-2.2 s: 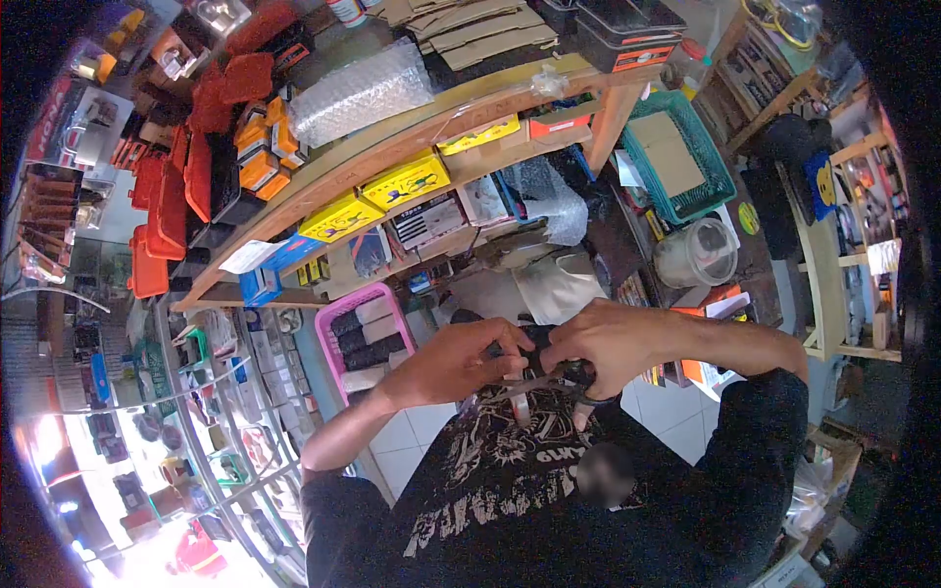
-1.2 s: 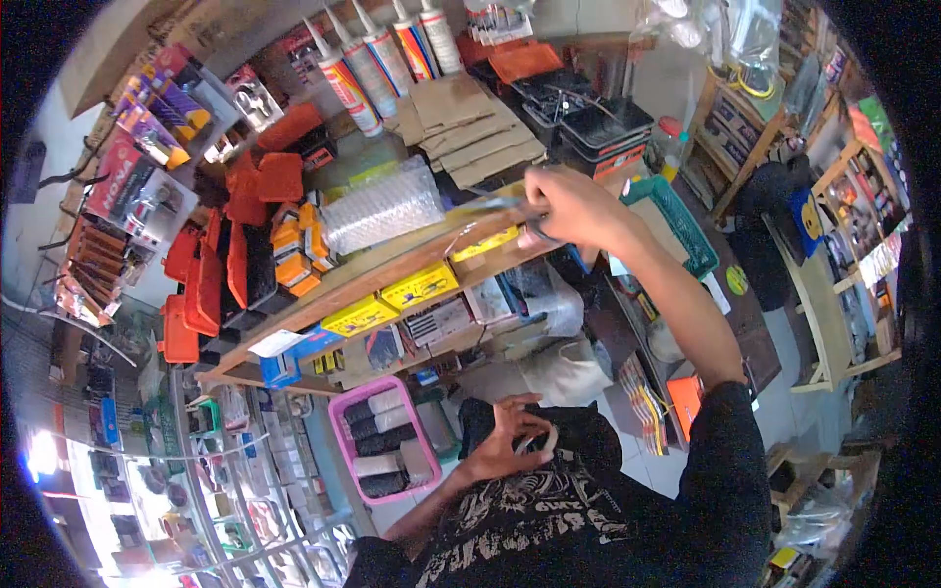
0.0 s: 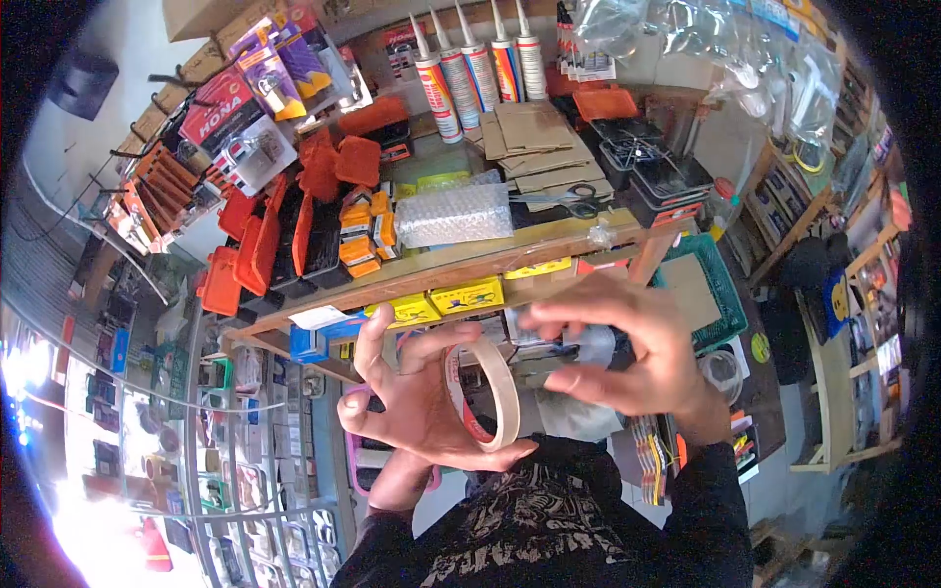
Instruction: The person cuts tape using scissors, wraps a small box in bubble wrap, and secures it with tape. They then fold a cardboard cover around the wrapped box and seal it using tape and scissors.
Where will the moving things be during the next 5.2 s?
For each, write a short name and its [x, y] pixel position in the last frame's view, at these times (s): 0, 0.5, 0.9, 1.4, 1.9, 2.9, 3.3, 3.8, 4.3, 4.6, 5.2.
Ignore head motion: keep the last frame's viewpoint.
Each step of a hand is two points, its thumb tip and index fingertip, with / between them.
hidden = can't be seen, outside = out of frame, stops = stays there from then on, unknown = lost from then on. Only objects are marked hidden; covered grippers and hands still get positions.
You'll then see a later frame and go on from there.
roll of clear tape: [482, 392] [501, 309] [575, 194] stops
left hand: [537, 439]/[344, 390] [533, 390]/[412, 355] [418, 339]/[438, 304] [415, 321]/[491, 316] [419, 306]/[508, 313] [442, 258]/[527, 287] [448, 158]/[432, 135] [453, 197]/[452, 174] [455, 193]/[451, 186] [450, 201]/[445, 198] [445, 198]/[442, 197]
right hand: [553, 373]/[541, 301] [534, 335]/[522, 318] [577, 218]/[576, 207] [533, 346]/[505, 326] [543, 344]/[512, 328] [541, 304]/[517, 283] [491, 228]/[495, 199] [430, 260]/[429, 213] [432, 265]/[431, 221] [438, 266]/[434, 227] [438, 269]/[438, 226]

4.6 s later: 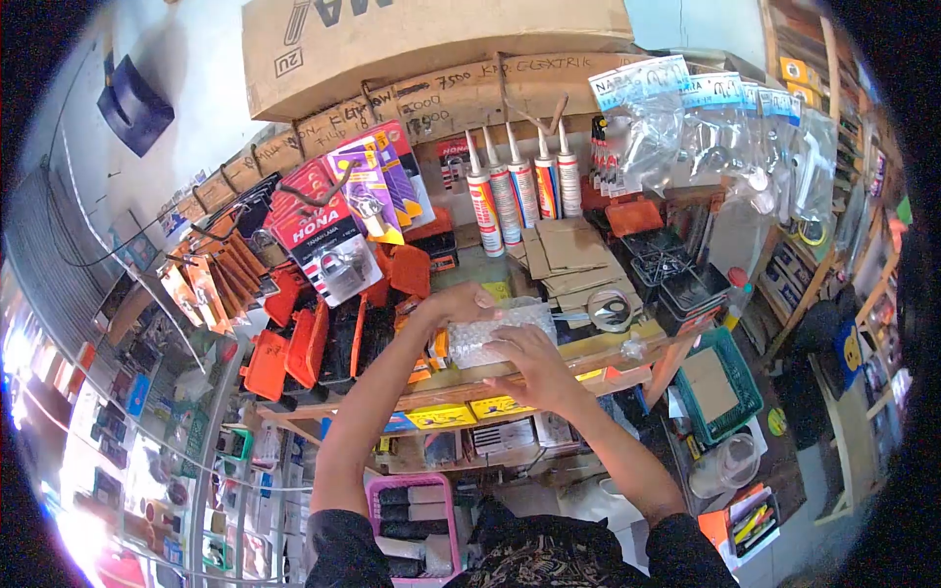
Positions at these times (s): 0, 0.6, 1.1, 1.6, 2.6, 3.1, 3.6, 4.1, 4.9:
bubble-wrapped small box: [498, 332] [501, 334] [505, 342] [503, 343] [499, 346] [496, 345] [493, 350] [507, 341] [543, 383]
left hand: [498, 317]/[492, 312] [496, 315]/[492, 314] [498, 352]/[490, 322] [499, 355]/[489, 326] [499, 355]/[489, 326] [499, 354]/[490, 329] [497, 351]/[487, 323] [504, 358]/[499, 330] [544, 397]/[519, 371]
right hand: [492, 381]/[492, 346] [493, 383]/[496, 346] [507, 382]/[509, 344] [502, 308]/[493, 288] [500, 322]/[485, 308] [508, 326]/[488, 311] [530, 354]/[500, 325] [631, 403]/[625, 368] [611, 477]/[609, 449]

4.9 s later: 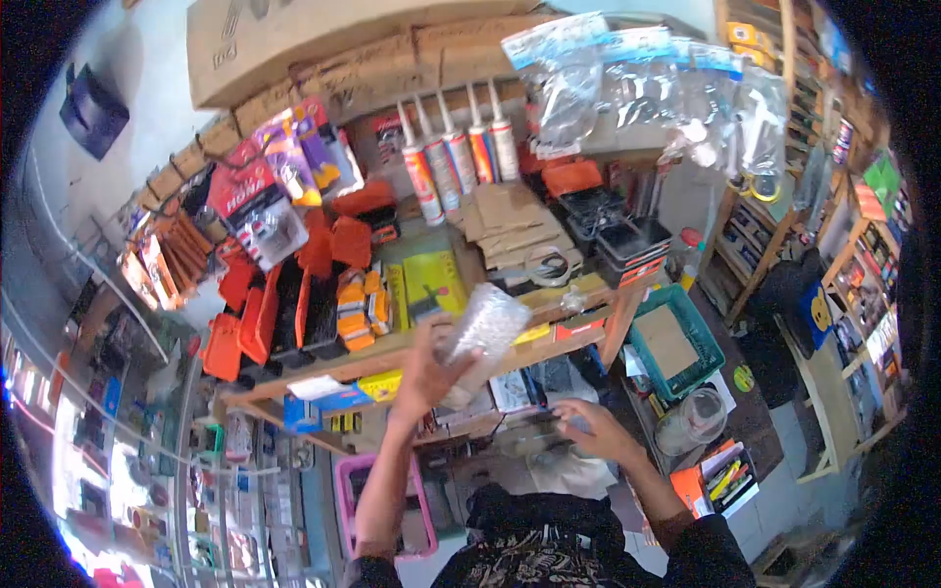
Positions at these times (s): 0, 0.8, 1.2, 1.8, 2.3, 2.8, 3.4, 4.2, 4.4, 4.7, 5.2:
bubble-wrapped small box: [479, 338] [485, 515] [447, 541] [367, 497] [365, 508] stops
folding brown cardboard box: [507, 206] [507, 206] [507, 206] [507, 206] [507, 206] [507, 206] [507, 206] [505, 205] [508, 201] [529, 213] [567, 341]
left hand: [479, 349]/[453, 326] [477, 514]/[477, 524] [437, 548]/[446, 552] [397, 549]/[384, 555] [398, 553]/[388, 558] [456, 584]/[444, 574] [452, 564]/[452, 555] [464, 525]/[465, 518] [470, 504]/[478, 492] [484, 398]/[482, 379] [555, 355]/[498, 290]
right hand: [563, 432]/[558, 404] [499, 525]/[503, 508] [460, 553]/[463, 531] [381, 509]/[373, 493] [385, 523]/[379, 507] outside [547, 484]/[541, 478] [529, 234]/[517, 207] [535, 214]/[531, 197] [582, 223]/[583, 215] [645, 342]/[632, 304]

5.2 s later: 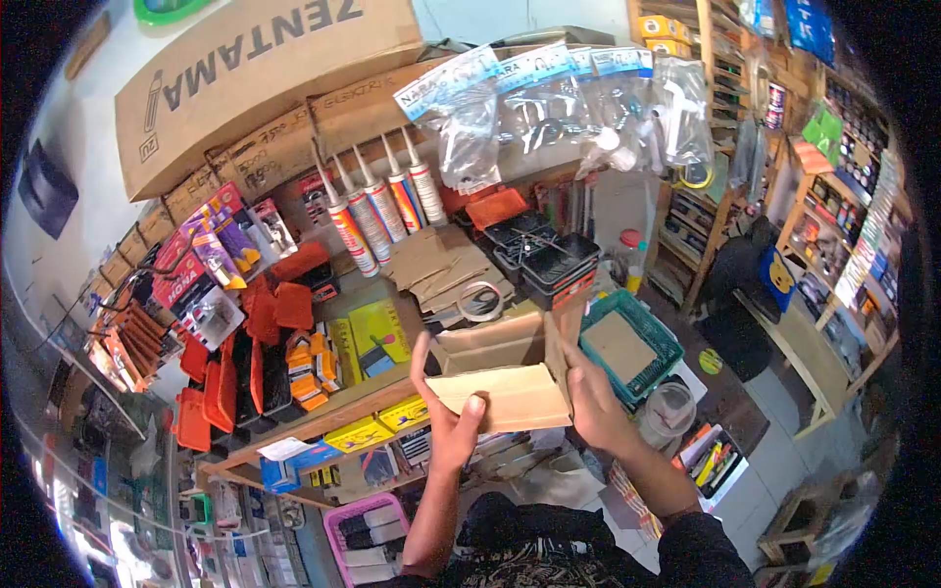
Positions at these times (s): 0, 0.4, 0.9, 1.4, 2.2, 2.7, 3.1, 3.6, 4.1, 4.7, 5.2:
folding brown cardboard box: [497, 376] [490, 391] [447, 406] [440, 434] [469, 455] [475, 466] [437, 463] [439, 464] [441, 474] [431, 476] [377, 462]
left hand: [479, 396]/[420, 342] [485, 438]/[399, 401] [447, 446]/[399, 416] [476, 471]/[406, 447] [481, 474]/[449, 474] [491, 483]/[452, 470] [447, 496]/[382, 472] [430, 509]/[378, 476] [435, 520]/[382, 487] [425, 511]/[379, 490] [345, 476]/[347, 458]
right hand: [568, 368]/[552, 331] [544, 416]/[518, 360] [490, 428]/[461, 413] [471, 400]/[450, 357] [473, 449]/[457, 412] [480, 446]/[462, 413] [469, 458]/[450, 412] [472, 484]/[459, 389] [463, 485]/[450, 400] [439, 474]/[427, 410] [385, 458]/[387, 427]

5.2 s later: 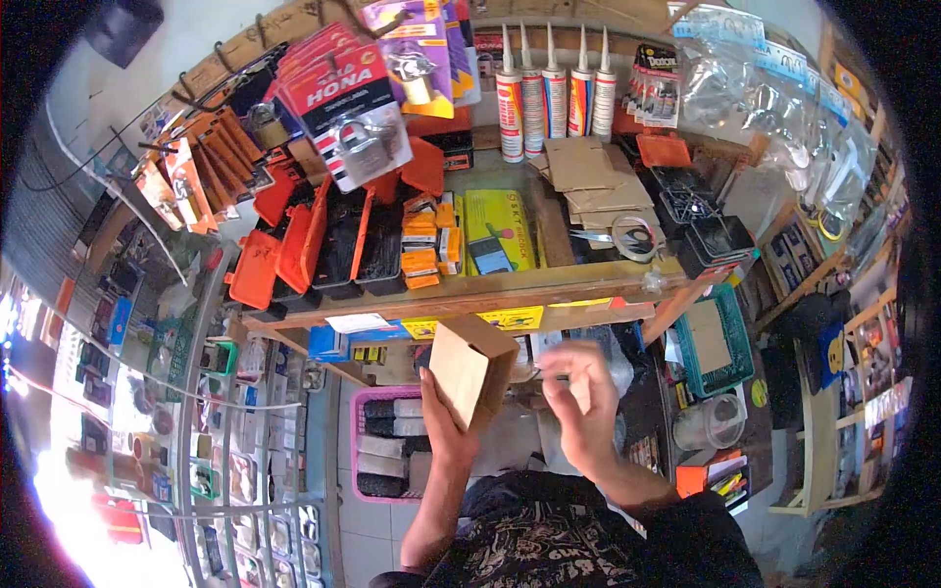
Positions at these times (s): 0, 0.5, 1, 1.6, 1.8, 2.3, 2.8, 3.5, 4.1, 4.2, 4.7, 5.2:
roll of clear tape: [635, 238] [635, 238] [635, 238] [635, 238] [635, 238] [635, 238] [629, 236] [615, 250] [565, 287] [566, 287] [558, 308] [545, 342]
folding brown cardboard box: [472, 370] [508, 387] [534, 327] [518, 236] [511, 235] [510, 239] [524, 240] [529, 232] [520, 228] stops
left hand: [449, 386]/[449, 361] [450, 392]/[460, 377] [513, 351]/[483, 328] [523, 259]/[496, 240] [517, 265]/[491, 246] [514, 271]/[497, 247] [508, 260]/[509, 235] [519, 255]/[515, 204] [562, 299]/[553, 285] [562, 300]/[552, 293] [560, 305]/[558, 295] [546, 331]/[543, 326]
right hand: [536, 389]/[546, 351] [515, 384]/[555, 359] [526, 335]/[529, 296] [552, 225]/[513, 210] [547, 219]/[519, 204] [543, 188]/[533, 188] [633, 225]/[628, 212] [629, 273]/[631, 256] [583, 325]/[588, 298] [580, 329]/[588, 301] [571, 333]/[594, 296] [557, 359]/[567, 329]

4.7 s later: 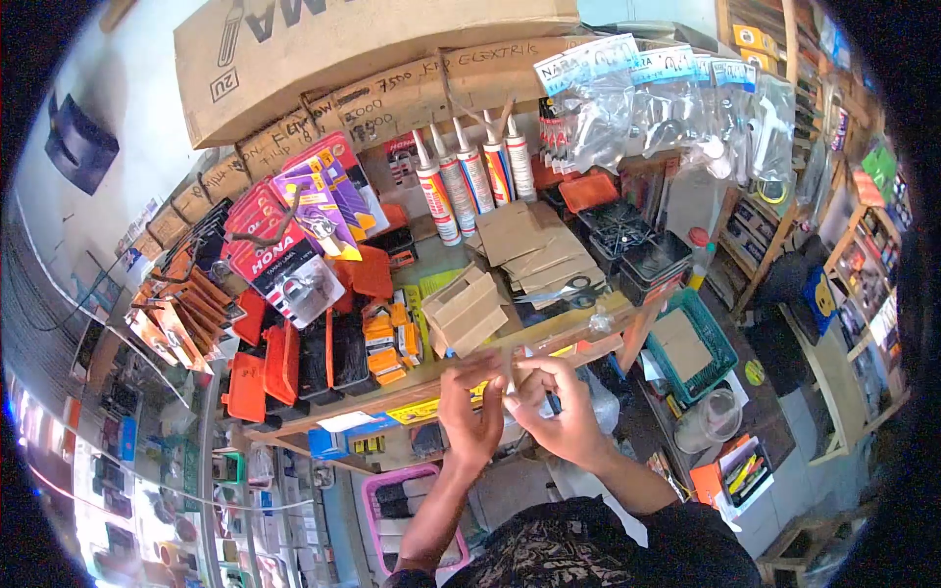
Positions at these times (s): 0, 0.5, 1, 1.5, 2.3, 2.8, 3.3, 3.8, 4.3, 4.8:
black-handled scissors: [563, 293] [563, 293] [563, 293] [563, 293] [563, 293] [563, 293] [563, 293] [560, 290] [602, 352] [578, 549]
roll of clear tape: [509, 375] [504, 406] [497, 447] [500, 446] [492, 454] [506, 443] [500, 499] [520, 549] [521, 557] [527, 566]
left hand: [497, 378]/[491, 372] [491, 402]/[484, 400] [473, 448]/[456, 419] [479, 461]/[488, 441] [457, 420]/[469, 412] [515, 477]/[483, 410] [511, 521]/[486, 474] [515, 537]/[517, 523] [515, 535]/[523, 534] [518, 538]/[533, 538]
right hand: [512, 399]/[524, 364] [504, 423]/[506, 397] [485, 445]/[485, 441] [477, 465]/[478, 461] [496, 500]/[502, 476] [509, 486]/[513, 460] [572, 317]/[571, 301] [584, 295]/[573, 284] [621, 365]/[627, 343] [611, 562]/[592, 532]

